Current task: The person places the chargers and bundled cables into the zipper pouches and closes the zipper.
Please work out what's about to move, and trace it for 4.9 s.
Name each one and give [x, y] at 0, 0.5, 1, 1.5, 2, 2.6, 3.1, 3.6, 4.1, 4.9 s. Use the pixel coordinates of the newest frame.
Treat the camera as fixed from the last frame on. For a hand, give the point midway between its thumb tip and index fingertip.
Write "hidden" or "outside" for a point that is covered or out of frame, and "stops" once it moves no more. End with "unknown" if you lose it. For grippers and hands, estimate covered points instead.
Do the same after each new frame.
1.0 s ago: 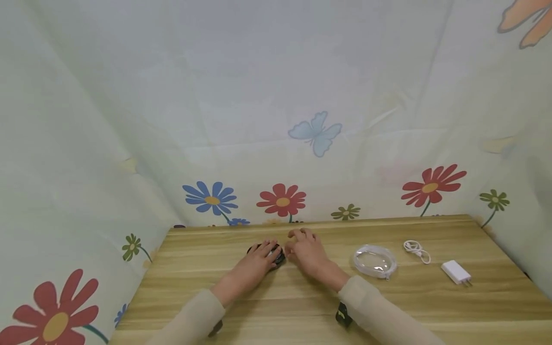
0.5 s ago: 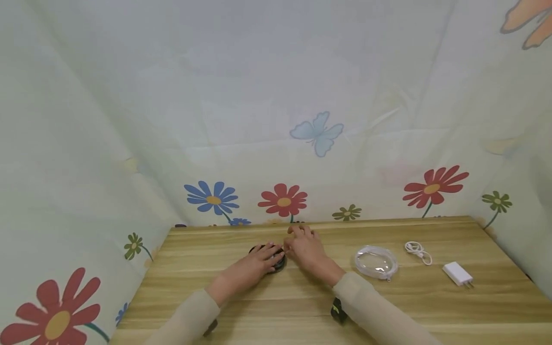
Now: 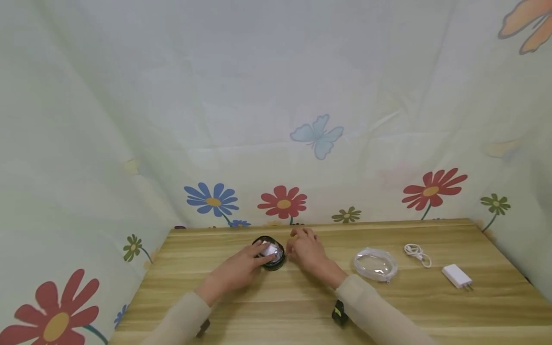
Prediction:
black-rimmed clear zipper pouch: [269, 253] [267, 253] [267, 255] [268, 256] [263, 252] [259, 250] [256, 249] stops
left hand: [264, 259] [270, 254] [268, 257] [263, 258] [261, 252] [254, 252] [264, 248] [311, 253] [343, 260] [364, 271]
right hand: [283, 254] [278, 262] [277, 258] [282, 252] [290, 251] [300, 249] [325, 238] [360, 234] [377, 239] [385, 243]

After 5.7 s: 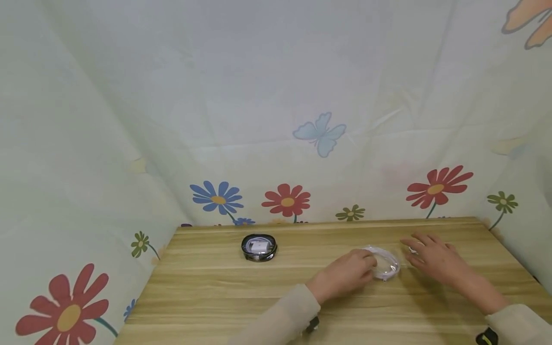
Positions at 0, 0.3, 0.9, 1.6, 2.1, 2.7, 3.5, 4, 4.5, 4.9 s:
bundled white cable: [412, 250] [412, 250] [416, 249] [417, 250] [412, 249] [410, 249] [398, 256] [397, 255] hidden hidden
left hand: [367, 267] [368, 264] [381, 259] [381, 259] [384, 252] [384, 262] [378, 245] [380, 246] [380, 250] [381, 251]
right hand: [395, 248] [396, 247] [405, 246] [407, 249] [401, 248] [399, 249] [386, 256] [385, 256] [379, 244] [378, 247]

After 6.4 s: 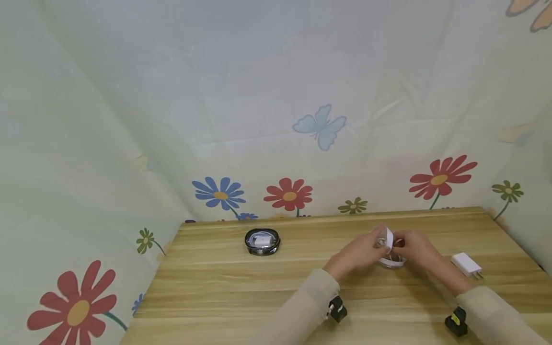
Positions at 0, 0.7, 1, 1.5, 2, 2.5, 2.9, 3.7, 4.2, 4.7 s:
white wall charger: [467, 264] [467, 264] [467, 264] [467, 264] [467, 264] [460, 260] [460, 261] [425, 248] [406, 245] [399, 246]
right hand: [383, 246] [380, 251] [381, 250] [412, 241] [437, 251] [445, 256] [447, 257] [410, 246] [390, 242] [382, 246]

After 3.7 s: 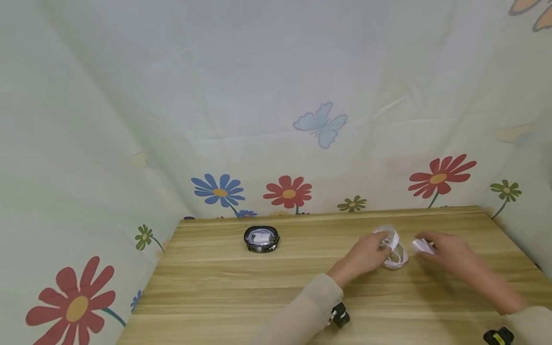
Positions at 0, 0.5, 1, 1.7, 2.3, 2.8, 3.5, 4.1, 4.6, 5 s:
white wall charger: [423, 246] [405, 243] [398, 244] [396, 249] [393, 247] [392, 248] [390, 253] [389, 251] [390, 247] hidden
left hand: [381, 237] [381, 235] [379, 233] [378, 234] [379, 234] [383, 243] [376, 246] [377, 252] [380, 249] [384, 249]
right hand: [409, 244] [389, 240] [380, 244] [384, 248] [379, 244] [393, 243] [407, 248] [404, 251] [390, 260] [390, 260]

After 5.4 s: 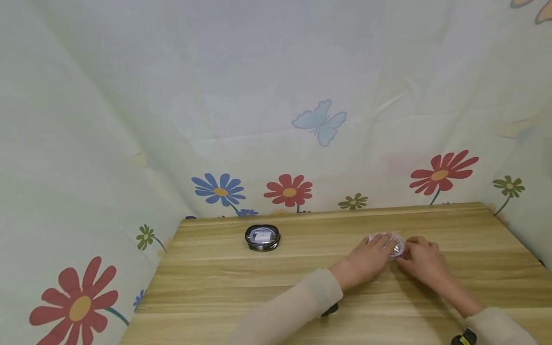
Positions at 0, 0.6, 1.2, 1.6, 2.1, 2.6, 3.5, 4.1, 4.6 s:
white-rimmed clear zipper pouch: [389, 245] [388, 247] [390, 247] [390, 250] [386, 251] [380, 240] [380, 245] stops
white wall charger: hidden hidden hidden [393, 252] hidden hidden hidden [377, 238] hidden
left hand: [383, 248] [381, 245] [384, 245] [385, 249] [377, 252] [379, 241] [378, 248] [365, 243] [376, 244]
right hand: [391, 255] [393, 256] [394, 250] [400, 241] [390, 239] [385, 248] [387, 233] [390, 243] [386, 249]

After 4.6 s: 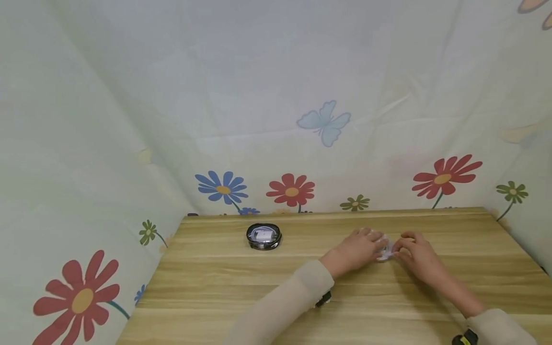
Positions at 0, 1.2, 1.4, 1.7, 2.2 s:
right hand: [387, 251] [382, 236] [385, 231] [389, 228] unknown

